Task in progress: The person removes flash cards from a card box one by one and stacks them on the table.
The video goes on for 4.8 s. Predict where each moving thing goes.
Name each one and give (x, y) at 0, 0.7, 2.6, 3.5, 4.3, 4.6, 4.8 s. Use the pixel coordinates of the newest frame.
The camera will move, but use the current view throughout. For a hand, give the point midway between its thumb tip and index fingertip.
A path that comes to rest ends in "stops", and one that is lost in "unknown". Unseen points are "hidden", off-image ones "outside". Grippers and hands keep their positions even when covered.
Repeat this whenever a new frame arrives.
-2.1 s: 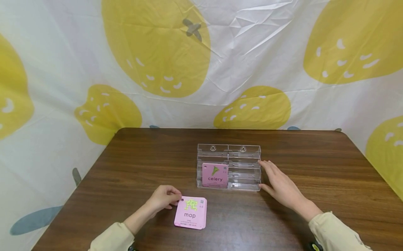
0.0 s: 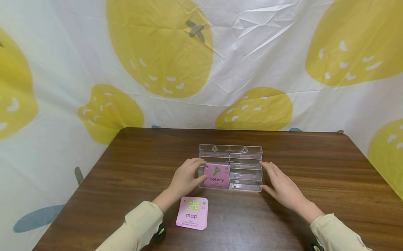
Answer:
left hand: (209, 167) (212, 166) (209, 164) (208, 163) (206, 159) stops

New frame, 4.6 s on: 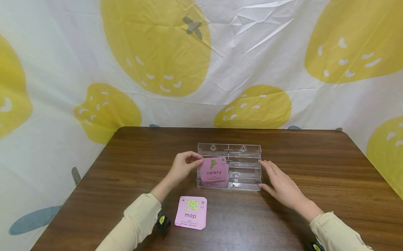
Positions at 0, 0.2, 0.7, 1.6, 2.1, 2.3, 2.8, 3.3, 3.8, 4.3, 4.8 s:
pink celery flash card: (213, 169) (215, 169) (209, 171) (202, 188) (196, 203) (194, 206) (192, 208) stops
left hand: (205, 158) (205, 158) (199, 161) (194, 175) (190, 186) (188, 188) (186, 189) (186, 191) (187, 192) stops

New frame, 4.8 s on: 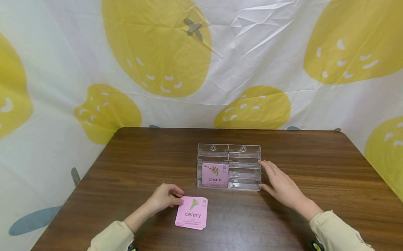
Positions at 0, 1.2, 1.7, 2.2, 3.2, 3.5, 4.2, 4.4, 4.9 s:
left hand: (188, 194) (198, 176) (205, 170) (209, 166) stops

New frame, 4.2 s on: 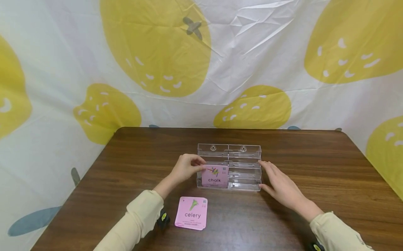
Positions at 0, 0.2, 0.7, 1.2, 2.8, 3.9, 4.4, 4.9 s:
pink chalk flash card: (215, 176) (215, 176) (214, 175) (213, 174) (212, 172) (205, 182) (196, 197) (189, 209)
left hand: (208, 163) (208, 164) (207, 163) (207, 162) (206, 159) (197, 168) (189, 180) (184, 189)

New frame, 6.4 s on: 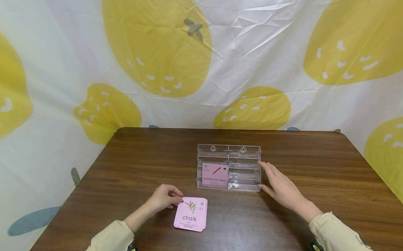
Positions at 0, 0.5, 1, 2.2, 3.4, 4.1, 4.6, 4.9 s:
left hand: (187, 195) (185, 190) (188, 181) (206, 165) (207, 165) (205, 160) (203, 161) (199, 164)

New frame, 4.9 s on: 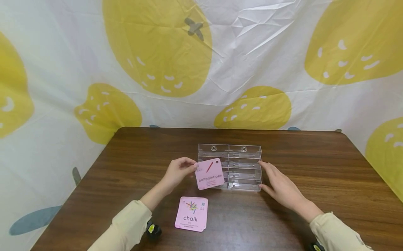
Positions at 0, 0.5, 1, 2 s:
pink ballpoint pen flash card: (209, 174) (204, 184) (197, 200) (191, 213)
left hand: (200, 164) (194, 172) (190, 182) (185, 194)

